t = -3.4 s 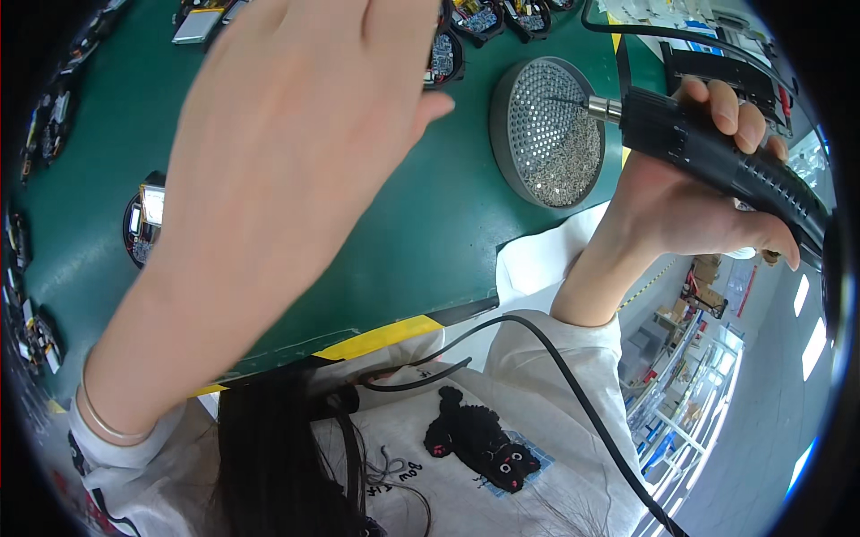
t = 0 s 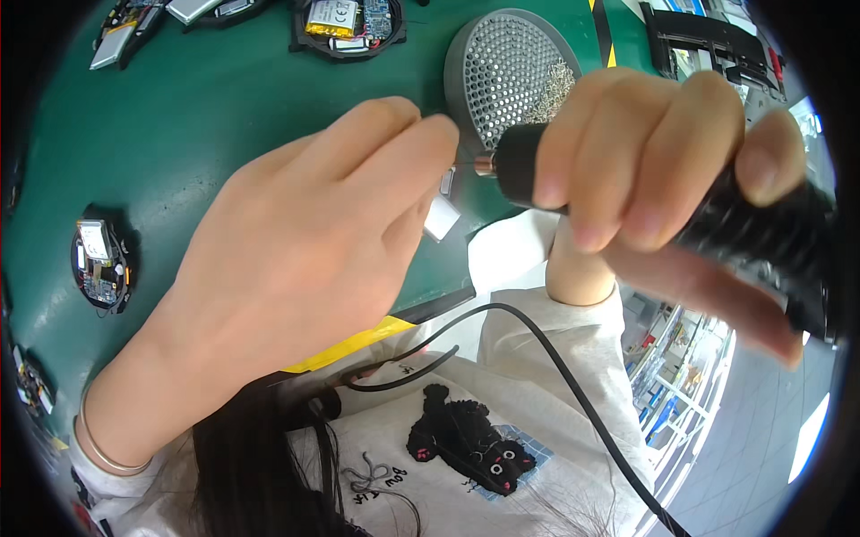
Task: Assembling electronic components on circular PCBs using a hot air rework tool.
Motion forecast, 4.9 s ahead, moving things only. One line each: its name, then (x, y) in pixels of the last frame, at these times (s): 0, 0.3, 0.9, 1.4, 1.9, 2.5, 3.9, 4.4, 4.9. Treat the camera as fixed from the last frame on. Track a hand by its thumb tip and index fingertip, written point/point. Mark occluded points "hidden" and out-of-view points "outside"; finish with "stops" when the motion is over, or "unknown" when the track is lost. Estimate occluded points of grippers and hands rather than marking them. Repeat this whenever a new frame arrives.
black electric screwdriver: hidden (700, 163) (691, 201) (640, 224) (659, 267) (706, 174) (691, 211) (695, 215) (674, 242)
round PCB assembly with battery: (427, 188) (443, 187) (422, 186) (389, 179) (439, 185) (419, 180) (427, 189) (426, 176) (430, 178)
left hand: (390, 229)/(426, 173) (384, 220)/(445, 186) (394, 242)/(418, 200) (377, 245)/(391, 191) (413, 244)/(433, 205) (380, 244)/(418, 201) (418, 224)/(436, 186) (410, 214)/(433, 194) (405, 224)/(421, 210)

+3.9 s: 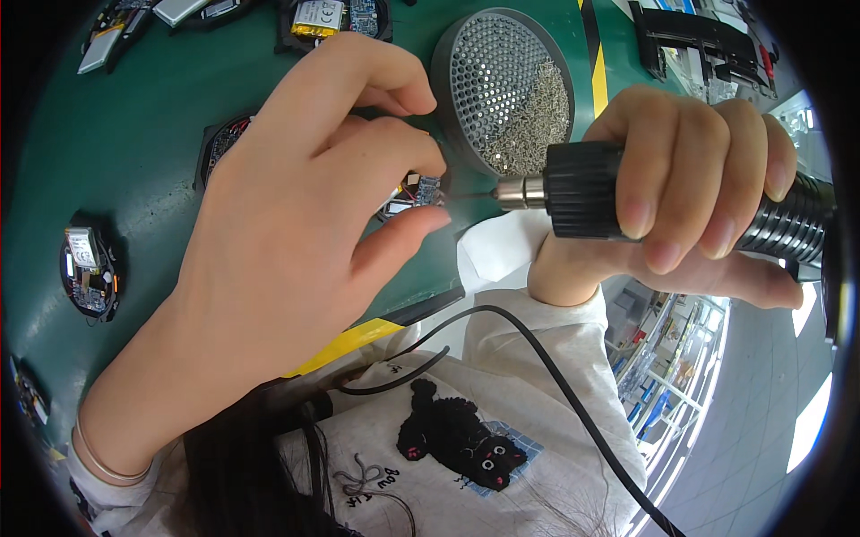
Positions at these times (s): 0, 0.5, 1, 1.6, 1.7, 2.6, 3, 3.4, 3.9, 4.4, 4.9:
black electric screwdriver: (672, 199) (677, 204) (654, 229) (640, 242) (645, 238) (634, 202) (693, 174) (683, 157) (677, 172) (666, 204) (665, 208)
round PCB assembly with battery: (406, 181) (405, 169) (409, 171) (404, 167) (409, 173) (420, 186) (429, 180) outside stops
round PCB assembly with battery: (231, 150) (231, 150) (231, 150) (231, 150) (231, 150) (231, 150) (231, 150) hidden hidden hidden (370, 203)
left hand: (399, 217)/(415, 178) (391, 207)/(411, 186) (386, 217)/(401, 202) (391, 221)/(431, 175) (393, 220)/(443, 165) (397, 216)/(482, 130) (409, 220)/(467, 118) (395, 112)/(470, 8) (370, 165)/(379, 156) (372, 188)/(396, 115) (331, 265)/(358, 203)
right hand: (792, 319)/(788, 210) (801, 279)/(777, 206) (779, 346)/(776, 239) (764, 381)/(781, 273) (764, 382)/(781, 274) (731, 412)/(758, 247) (772, 314)/(777, 212) (774, 270)/(759, 178) (772, 270)/(759, 188) (748, 358)/(769, 232) (751, 362)/(765, 234)

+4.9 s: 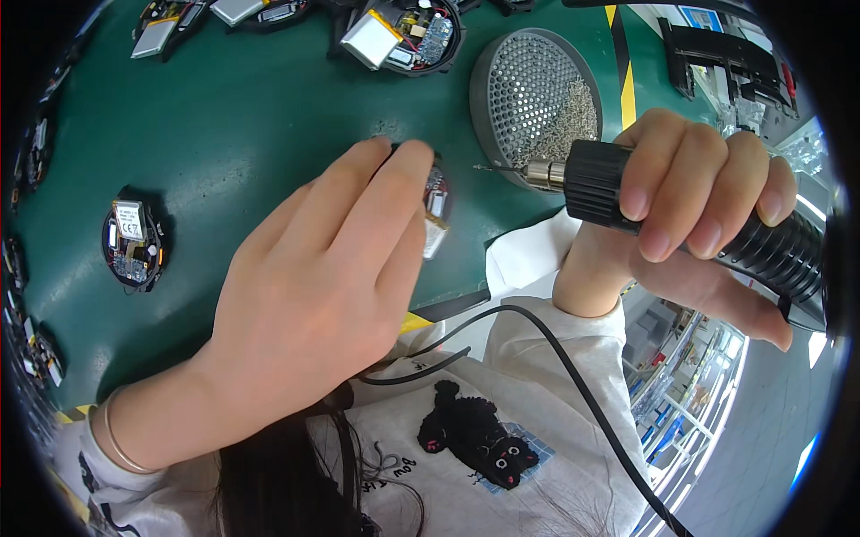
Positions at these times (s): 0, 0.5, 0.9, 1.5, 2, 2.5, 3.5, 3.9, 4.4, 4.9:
black electric screwdriver: (685, 215) (640, 243) (629, 275) (615, 294) (632, 274) (627, 287) (640, 258) (649, 221) (635, 269) (672, 195)
round PCB assembly with battery: (414, 195) (416, 205) (410, 215) (401, 215) (401, 215) (398, 215) (408, 208) (421, 161) (428, 159) (441, 190)
left hand: (371, 251)/(403, 193) (355, 263)/(409, 200) (346, 280)/(399, 217) (347, 284)/(396, 218) (364, 262)/(416, 209) (370, 261)/(419, 210) (395, 252)/(436, 203) (413, 215)/(450, 165) (417, 226)/(441, 193) (428, 203)/(462, 189)
right hand: (763, 372)/(774, 235) (737, 400)/(754, 275) (708, 431)/(756, 326) (681, 458)/(711, 367) (702, 441)/(725, 350) (693, 452)/(709, 365) (721, 421)/(729, 335) (740, 391)/(751, 251) (683, 455)/(721, 323) (781, 306)/(753, 202)

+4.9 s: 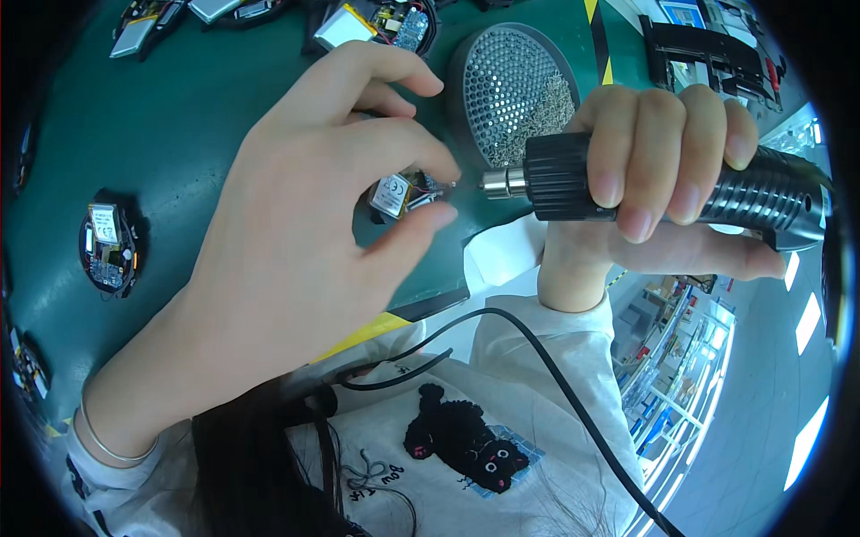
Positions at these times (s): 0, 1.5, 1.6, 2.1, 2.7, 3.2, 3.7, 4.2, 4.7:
black electric screwdriver: (658, 179) (650, 210) (641, 212) (644, 214) (641, 213) (646, 179) (665, 193) (668, 207) (660, 205)
left hand: (395, 197)/(430, 180) (386, 238)/(396, 187) (384, 241)/(391, 191) (381, 237)/(400, 176) (388, 222)/(433, 153) (426, 209)/(430, 187) (413, 209)/(423, 191) (390, 221)/(415, 165) (398, 221)/(423, 163)
right hand: (776, 291)/(748, 181) (737, 388)/(757, 236) (727, 397)/(747, 231) (725, 401)/(751, 235) (735, 398)/(735, 240) (780, 296)/(750, 165) (794, 316)/(780, 190) (750, 402)/(796, 249) (736, 421)/(795, 234)

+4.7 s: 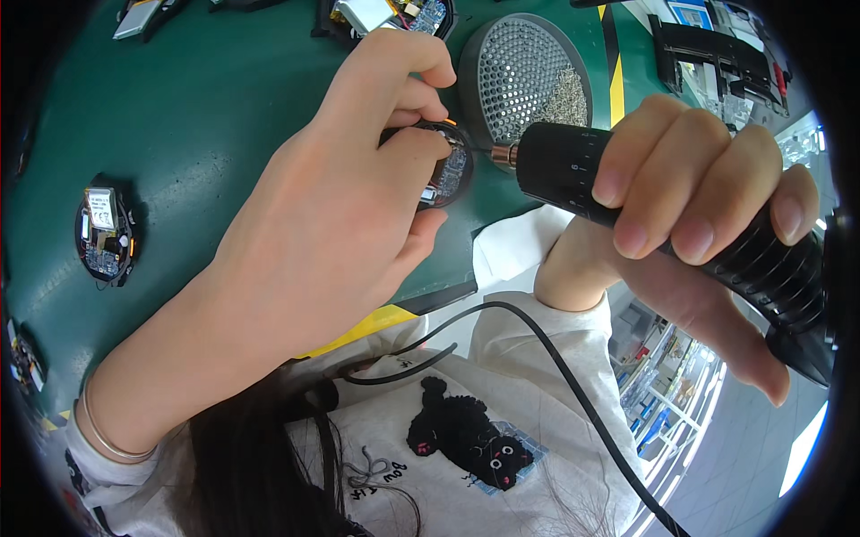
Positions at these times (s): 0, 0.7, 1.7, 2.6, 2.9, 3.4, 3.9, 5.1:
black electric screwdriver: (669, 208) (676, 181) (681, 169) (704, 183) hidden hidden hidden (694, 147)
round PCB assembly with battery: (430, 162) (444, 158) (257, 104) stops
round PCB assembly with battery: (105, 231) (105, 231) (105, 231) (446, 156) (443, 149) (444, 146) (445, 139) (446, 163)
left hand: (411, 215)/(439, 158) (422, 207)/(456, 150) (223, 339)/(216, 253) (371, 221)/(443, 146) (365, 212)/(439, 135) (361, 218)/(431, 137) (374, 223)/(421, 148) (382, 222)/(430, 166)
right hand: (736, 419)/(796, 242) (752, 393)/(791, 198) (746, 299)/(741, 170) (790, 351)/(807, 204) unknown

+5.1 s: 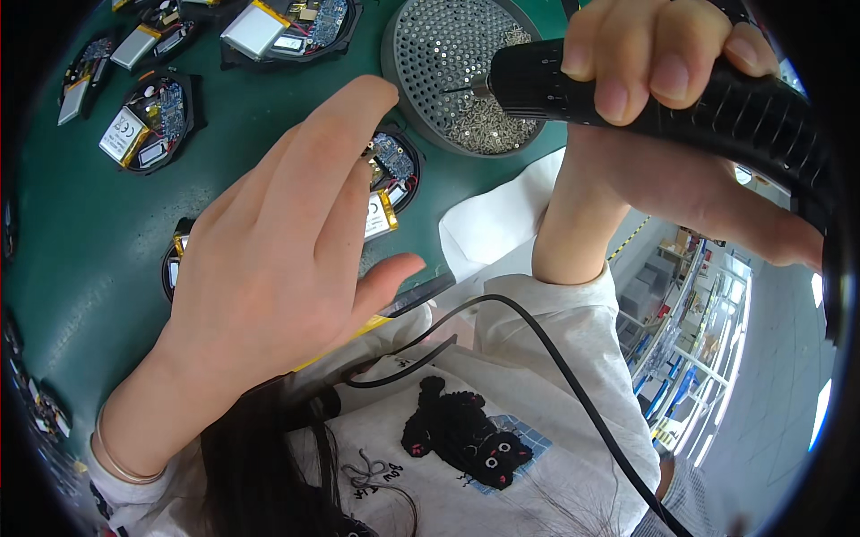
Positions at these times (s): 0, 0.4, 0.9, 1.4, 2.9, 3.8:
black electric screwdriver: (665, 101) (671, 99) (654, 157) (632, 183) (650, 149) (631, 120)
round PCB assembly with battery: (379, 175) (367, 153) (373, 153) (373, 152) (367, 158) (379, 149)
left hand: (337, 241)/(366, 179) (332, 221)/(351, 156) (350, 211)/(363, 143) (356, 202)/(369, 140) (355, 208)/(368, 138) (368, 194)/(378, 128)
right hand: (780, 237)/(738, 24) (770, 295)/(767, 96) (763, 375)/(807, 197) (752, 411)/(805, 247) (769, 347)/(786, 181) unknown

